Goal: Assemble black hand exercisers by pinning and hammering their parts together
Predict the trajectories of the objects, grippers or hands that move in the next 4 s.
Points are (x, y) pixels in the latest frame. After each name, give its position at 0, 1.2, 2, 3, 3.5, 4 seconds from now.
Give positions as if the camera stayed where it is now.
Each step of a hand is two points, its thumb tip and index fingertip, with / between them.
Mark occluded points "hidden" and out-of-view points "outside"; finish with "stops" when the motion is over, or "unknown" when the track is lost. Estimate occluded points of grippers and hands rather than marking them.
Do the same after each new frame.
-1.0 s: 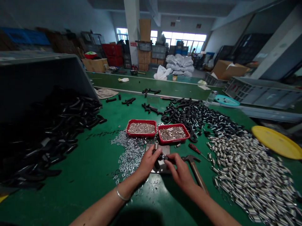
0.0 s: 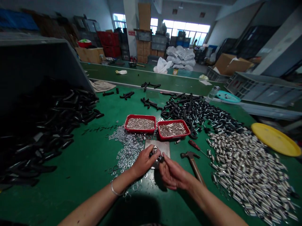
steel coil spring: (155, 148) (155, 148) (155, 148) (155, 148) (155, 148) (163, 149)
wooden-handled claw hammer: (196, 171) (196, 171) (196, 171) (195, 175) (189, 165) (186, 161)
left hand: (160, 152)/(159, 154) (161, 152)/(162, 152) (165, 127)/(166, 129) (167, 128)/(167, 128) (160, 145)/(159, 147) (162, 150)/(161, 149)
right hand: (164, 154)/(158, 174) (164, 156)/(162, 162) (199, 162)/(194, 152) (192, 172)/(189, 168) (186, 165)/(184, 160) (184, 162)/(181, 153)

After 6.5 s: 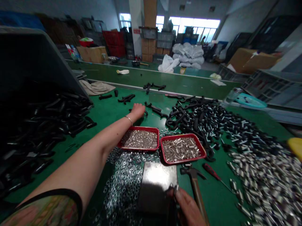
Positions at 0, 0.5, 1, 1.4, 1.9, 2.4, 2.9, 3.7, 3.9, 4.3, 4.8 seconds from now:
black plastic exerciser handle: (173, 202) outside outside outside (156, 198) (156, 198) (156, 198) (156, 198) (156, 198) (156, 197) (162, 195)
black hooked exerciser handle: (144, 114) (145, 216) outside (160, 208) (158, 189) (150, 186) (150, 186) (163, 178) (163, 178) (163, 177) (162, 181)
steel coil spring: (176, 188) (172, 183) (174, 194) (176, 198) (166, 180) (166, 180) (166, 180) (166, 180) (166, 180) (166, 178) (166, 183)
wooden-handled claw hammer: (197, 195) (197, 195) (197, 195) (197, 195) (197, 195) (197, 195) (197, 195) (197, 195) (197, 195) (197, 195) (204, 217)
left hand: (144, 109)/(144, 109) (157, 196)/(155, 197) (166, 212)/(166, 213) (161, 220)/(162, 208) (166, 184)/(162, 179) unknown
right hand: (175, 191)/(166, 196) (170, 202)/(169, 201) (175, 222)/(175, 224) outside (182, 172)/(179, 166) (176, 147)/(176, 148) (183, 146)/(180, 143) (173, 176)/(173, 180) (172, 176)/(172, 178) (182, 183)/(185, 181) (201, 219)/(198, 204)

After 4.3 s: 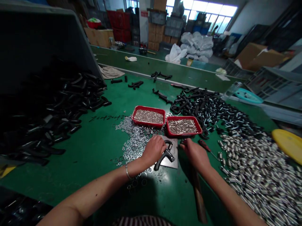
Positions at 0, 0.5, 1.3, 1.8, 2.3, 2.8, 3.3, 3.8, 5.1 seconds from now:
black plastic exerciser handle: (161, 158) (166, 156) (167, 149) (159, 157) (160, 153) stops
black hooked exerciser handle: (168, 144) (168, 145) (169, 145) (170, 155) (169, 156) (169, 157) (168, 156) (169, 158) (167, 160)
adjusting screw with black knob: (173, 159) (171, 161) (174, 152) hidden hidden hidden hidden hidden hidden
steel coil spring: (169, 147) (170, 149) (167, 145) (165, 143) stops
wooden-handled claw hammer: (196, 179) (198, 165) (201, 177) (194, 180) stops
red-handled awl: (207, 148) (207, 148) (207, 148) (204, 148) (208, 142) (180, 143) (176, 133) (180, 143) (174, 143)
left hand: (167, 146)/(164, 147) (168, 161)/(169, 151) (166, 153)/(164, 138) (161, 153)/(161, 145) (163, 156)/(163, 145) stops
right hand: (182, 148)/(184, 148) (194, 165)/(193, 159) (200, 171)/(196, 171) (207, 152)/(208, 153) (198, 141)/(199, 142) (176, 141)/(177, 143) (176, 130)/(173, 134) (176, 143)/(176, 143) (170, 144)/(173, 143)

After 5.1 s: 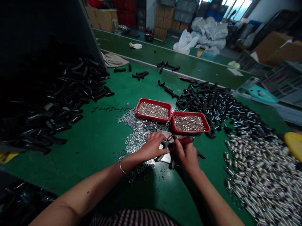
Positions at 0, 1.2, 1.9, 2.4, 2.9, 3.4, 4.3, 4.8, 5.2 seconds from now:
black plastic exerciser handle: (164, 148) (164, 146) (164, 147) (163, 151) (163, 151) (163, 151) (161, 156) (163, 152) (163, 152)
red-handled awl: (182, 141) (177, 139) (197, 133) (220, 155) stops
left hand: (169, 151)/(167, 141) (168, 150)/(167, 141) (169, 154)/(168, 141) (147, 107)/(148, 110) (151, 108)/(151, 107) (170, 137)/(169, 138) (171, 145)/(168, 145) (162, 130)/(163, 130) (159, 154)/(159, 131)
right hand: (177, 140)/(179, 140) (171, 139)/(173, 138) (194, 138)/(195, 142) (176, 122)/(175, 124) (162, 114)/(164, 113) (174, 112)/(172, 112) (181, 146)/(180, 148) (172, 144)/(171, 145) (172, 149)/(170, 142)

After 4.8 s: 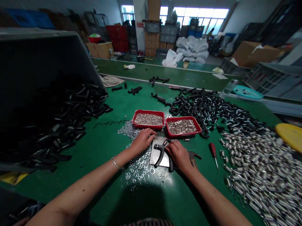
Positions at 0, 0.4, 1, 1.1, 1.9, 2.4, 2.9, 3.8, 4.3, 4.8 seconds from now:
black hooked exerciser handle: (171, 161) (172, 161) (168, 164) (169, 160) (169, 155) stops
wooden-handled claw hammer: (194, 162) (194, 162) (194, 162) (194, 162) (196, 174) (190, 160) (183, 162) (191, 159) stops
left hand: (155, 136)/(157, 136) (154, 157)/(152, 136) (132, 166)/(138, 141) (138, 160)/(140, 139) (142, 120)/(143, 121) (143, 116)/(144, 116) (150, 130)/(152, 129) (166, 137)/(167, 138) stops
right hand: (167, 148)/(167, 149) (167, 152)/(164, 146) (155, 159)/(154, 137) (164, 154)/(165, 135) (197, 182)/(197, 173) (190, 163)/(186, 169) (182, 161)/(183, 171) (191, 157)/(185, 162) (191, 156)/(186, 157) (191, 157)/(186, 153)

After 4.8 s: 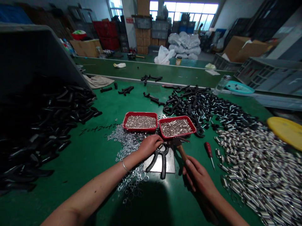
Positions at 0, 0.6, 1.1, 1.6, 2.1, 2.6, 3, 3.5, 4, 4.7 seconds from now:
black plastic exerciser handle: (153, 161) (152, 162) (153, 161) (155, 160) (152, 165) (155, 154) (158, 146) (158, 148) (157, 151) (105, 150)
black hooked exerciser handle: (164, 160) (163, 161) (160, 164) (159, 163) (160, 163) (154, 171) (153, 175) (164, 161) (162, 160) (110, 149)
adjusting screw with black knob: hidden hidden hidden hidden hidden hidden hidden hidden (154, 147) (100, 141)
wooden-handled claw hammer: (187, 163) (188, 164) (191, 167) (196, 170) (197, 173) (198, 172) (201, 174) (199, 176) (192, 164) (205, 175)
left hand: (162, 141)/(163, 142) (164, 144)/(162, 144) (169, 146)/(168, 146) (168, 145)/(169, 146) (169, 147)/(168, 148) (172, 150)/(171, 149) (174, 148)/(172, 150) (168, 152)/(169, 148) (163, 168)/(162, 161) (111, 157)/(103, 147)
right hand: (187, 161)/(182, 156) (187, 163)/(183, 156) (191, 165)/(186, 159) (196, 168)/(191, 162) (196, 170)/(190, 164) (196, 171)/(191, 163) (196, 172)/(191, 164) (198, 173)/(192, 164) (189, 164)/(185, 152) (204, 177)/(203, 180)

